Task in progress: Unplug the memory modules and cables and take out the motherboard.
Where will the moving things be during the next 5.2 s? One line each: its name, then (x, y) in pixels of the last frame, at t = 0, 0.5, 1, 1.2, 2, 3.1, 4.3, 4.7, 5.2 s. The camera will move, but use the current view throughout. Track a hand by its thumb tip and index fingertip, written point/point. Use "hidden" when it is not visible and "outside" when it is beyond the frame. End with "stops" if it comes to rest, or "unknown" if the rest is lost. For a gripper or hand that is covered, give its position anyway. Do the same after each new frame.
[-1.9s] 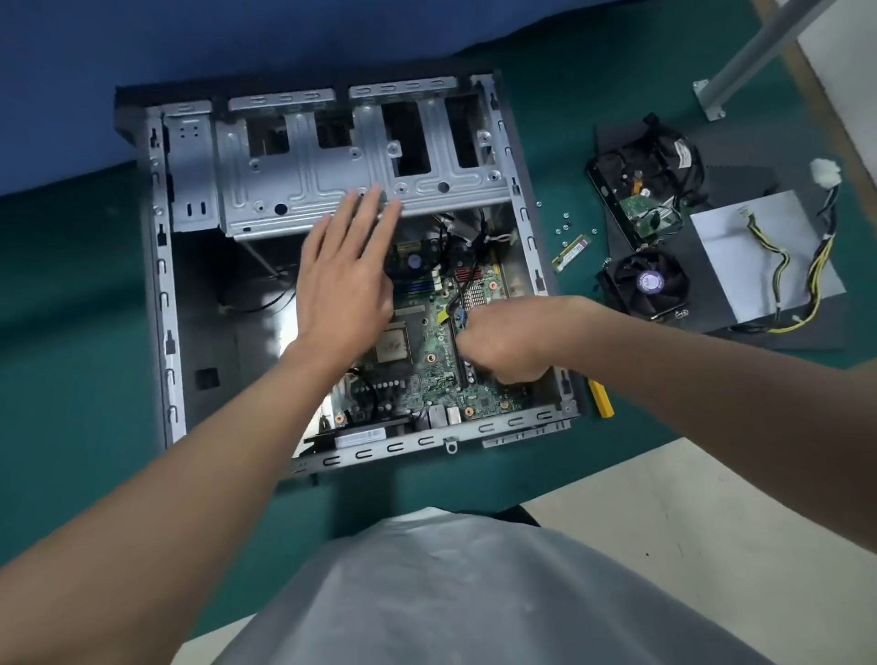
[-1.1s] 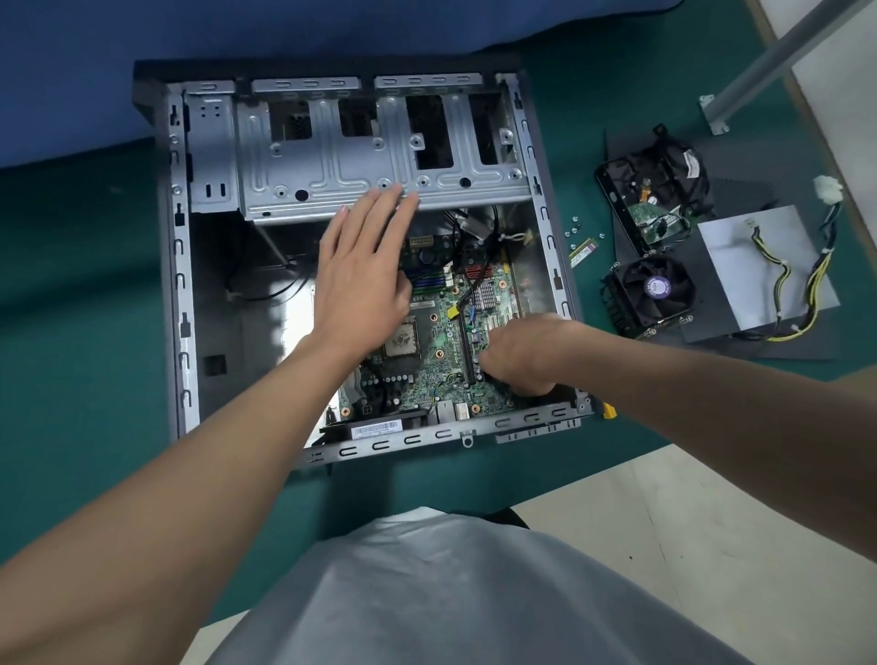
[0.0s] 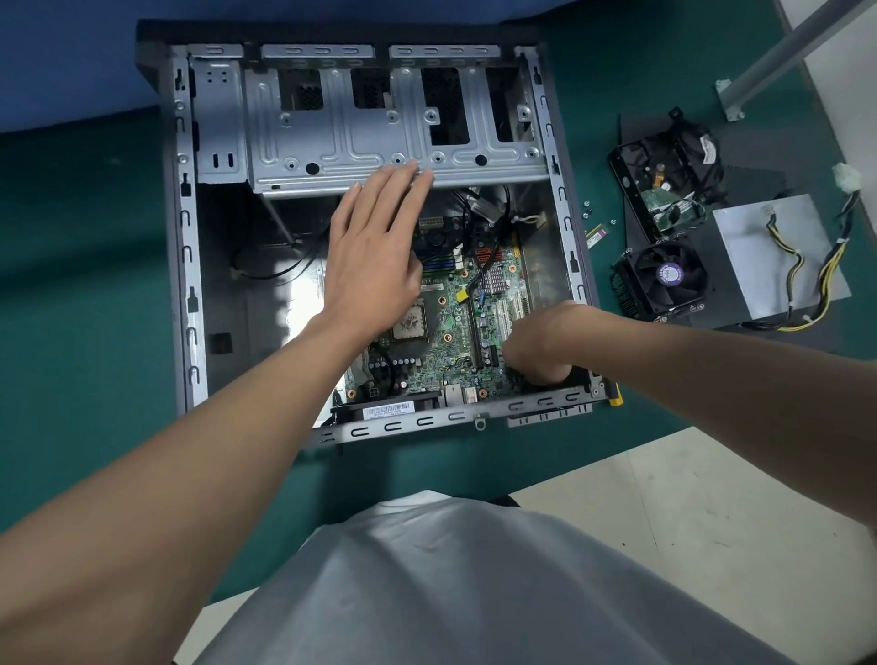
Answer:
left hand: (402, 253)/(417, 166) (498, 373)/(501, 355) (518, 365)/(505, 355) (537, 380)/(525, 338) (525, 385)/(526, 368) (516, 383)/(520, 376) (517, 387)/(516, 371) (515, 382)/(517, 375) (530, 372)/(527, 375)
right hand: (548, 350)/(542, 359) (529, 373)/(524, 367) (525, 371)/(506, 360) (513, 353)/(527, 341) (528, 344)/(547, 346) (529, 342)/(553, 339) (531, 343)/(555, 348) (531, 345)/(552, 355) (525, 366)/(556, 363)

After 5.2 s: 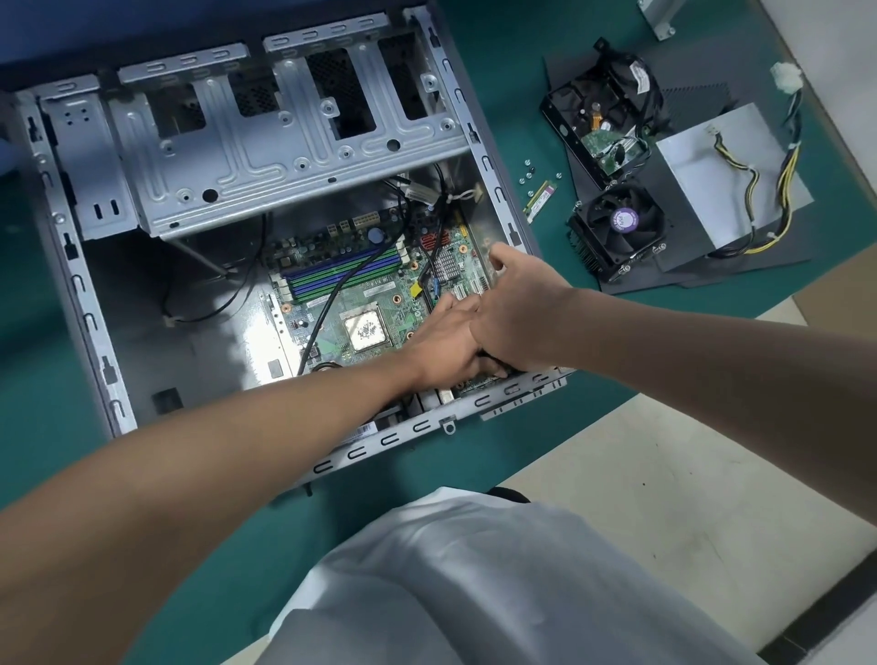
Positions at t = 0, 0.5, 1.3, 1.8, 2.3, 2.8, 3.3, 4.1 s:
left hand: (496, 358)/(492, 363) (475, 348)/(481, 356) (480, 352)/(491, 336) (497, 360)/(491, 355) (500, 361)/(490, 356) (498, 348)/(503, 333) (484, 363)/(488, 362) (487, 362)/(484, 354)
right hand: (491, 351)/(522, 341) (504, 359)/(524, 340) (500, 343)/(519, 332) (490, 331)/(511, 325) (498, 340)/(523, 329) (485, 344)/(509, 336) (491, 342)/(515, 331) (495, 332)/(513, 330)

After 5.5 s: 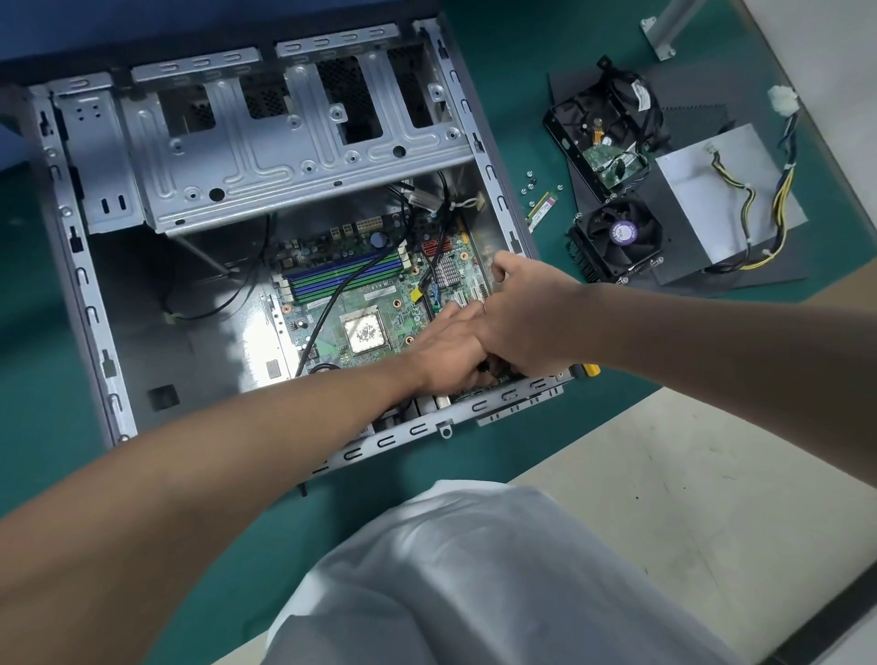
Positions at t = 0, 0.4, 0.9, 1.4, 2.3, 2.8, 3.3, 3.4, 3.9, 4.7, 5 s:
slim silver screwdriver: hidden hidden hidden (478, 229) hidden hidden hidden (550, 262) (551, 275) (553, 295) (548, 303)
left hand: (485, 370)/(487, 363) (486, 369)/(483, 362) (484, 365)/(485, 368) (479, 313)/(481, 304) (513, 205)/(516, 206) (439, 177)/(425, 129) (397, 183)/(395, 136) (396, 184)/(395, 136) (346, 232)/(335, 169) (328, 274)/(313, 185) (352, 234)/(329, 159)
right hand: (497, 336)/(515, 334) (497, 334)/(518, 331) (479, 330)/(492, 341) (488, 170)/(487, 178) (524, 190)/(521, 192) (539, 256)/(526, 253) (532, 259)/(539, 252) (551, 278)/(544, 284) (564, 310)/(547, 290) (564, 328)/(547, 320) (550, 300)/(545, 302)

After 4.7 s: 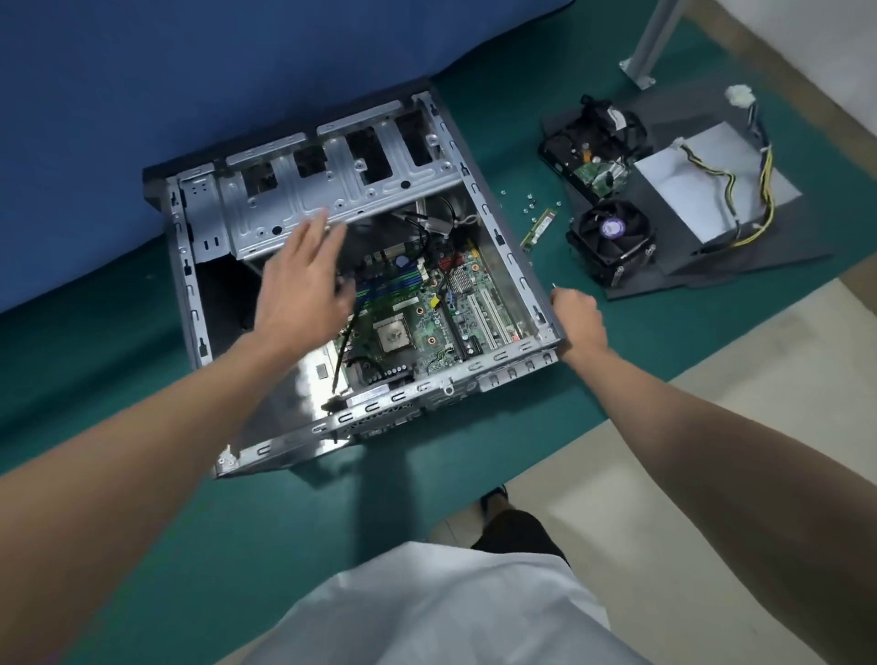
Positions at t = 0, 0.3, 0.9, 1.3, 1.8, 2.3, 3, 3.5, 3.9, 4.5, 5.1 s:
slim silver screwdriver: (556, 291) (545, 291) (510, 293) (421, 478) (409, 462) (409, 458) (411, 456) (408, 460) (404, 463) (404, 466) (404, 443)
left hand: (354, 279)/(339, 213) (372, 248)/(352, 196) (394, 306)/(392, 288) (383, 365)/(350, 413) (380, 366)/(349, 404) (381, 363)/(381, 385) (373, 366)/(379, 392) stops
right hand: (570, 318)/(554, 314) (556, 297)/(554, 301) (530, 286)/(536, 272) (412, 492)/(413, 469) (399, 441)/(386, 441) (396, 437)/(387, 426) (399, 433)/(385, 427) (397, 438)/(381, 437) (393, 445)/(377, 438) (396, 446)/(380, 459) (397, 437)/(386, 439)

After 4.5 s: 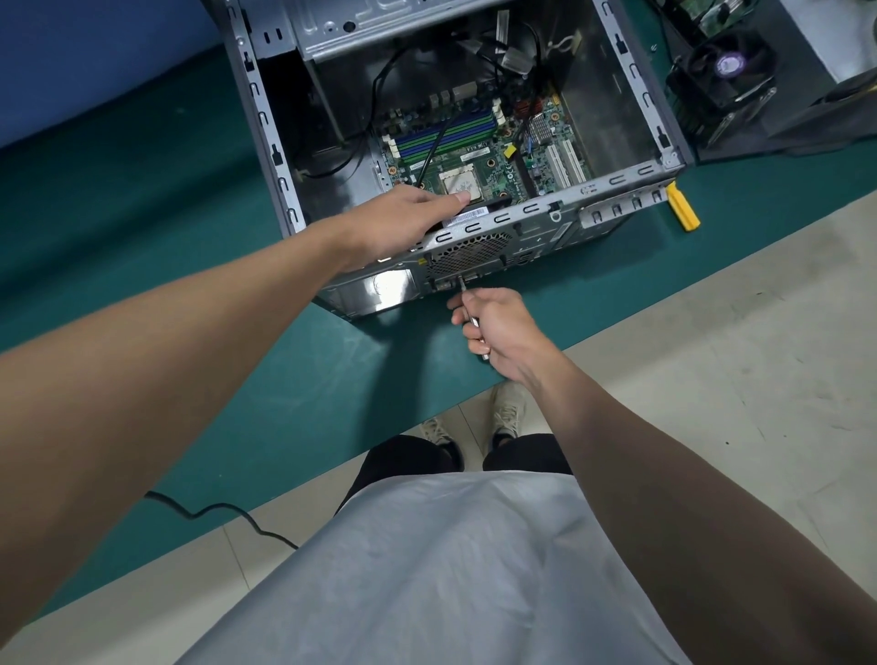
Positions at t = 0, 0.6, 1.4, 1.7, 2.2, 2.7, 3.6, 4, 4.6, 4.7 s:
slim silver screwdriver: (474, 321) (474, 298) (474, 298) (471, 299) (469, 296) stops
left hand: (471, 190)/(463, 226) (471, 190)/(458, 231) (470, 190)/(450, 235) (469, 192)/(442, 236) (469, 189)/(442, 236) (470, 192)/(441, 234) (472, 191)/(444, 228) (472, 192)/(440, 233) stops
right hand: (466, 301)/(449, 312) (468, 291)/(454, 295) (467, 291)/(453, 291) (471, 298)/(454, 302) (472, 295)/(459, 279) (470, 293)/(454, 292) (470, 304)/(459, 322) (471, 301)/(462, 315) (466, 293)/(464, 305) (468, 293)/(461, 313)

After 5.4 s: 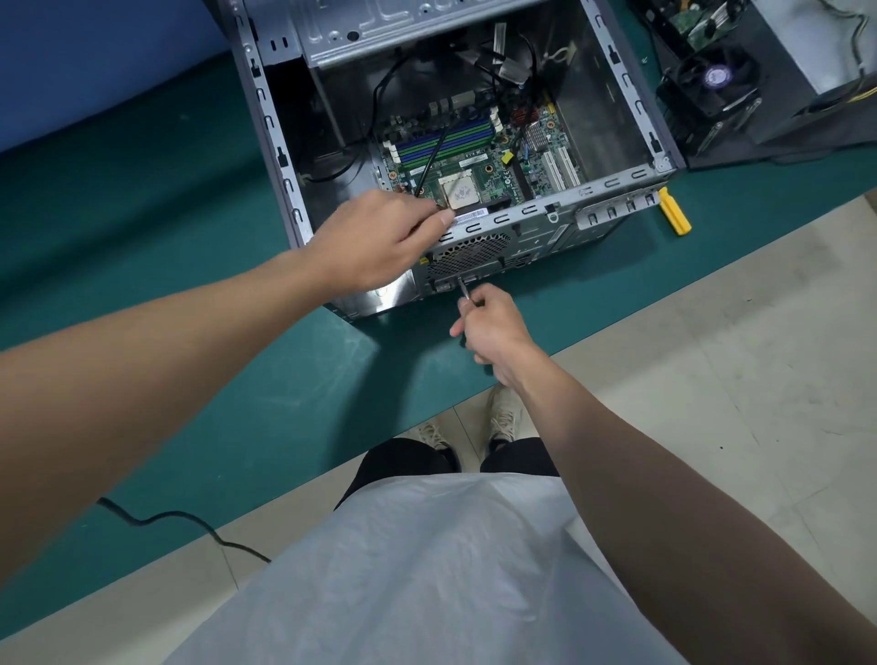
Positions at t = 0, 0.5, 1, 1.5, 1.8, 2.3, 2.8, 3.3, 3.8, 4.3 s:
slim silver screwdriver: (467, 299) (468, 300) (468, 300) (470, 319) (473, 317) (474, 318) (469, 306) (472, 319) (471, 314) (467, 296)
left hand: (448, 208)/(412, 243) (375, 214)/(340, 242) (367, 223)/(341, 243) (361, 227)/(338, 240) (357, 226)/(337, 241) stops
right hand: (467, 297)/(460, 308) (466, 297)/(460, 310) (471, 301)/(460, 308) (469, 314)/(454, 314) (464, 297)/(456, 309) (464, 295)/(457, 308) (472, 305)/(457, 312) (468, 303)/(457, 310) (465, 293)/(458, 282) (468, 294)/(451, 302)

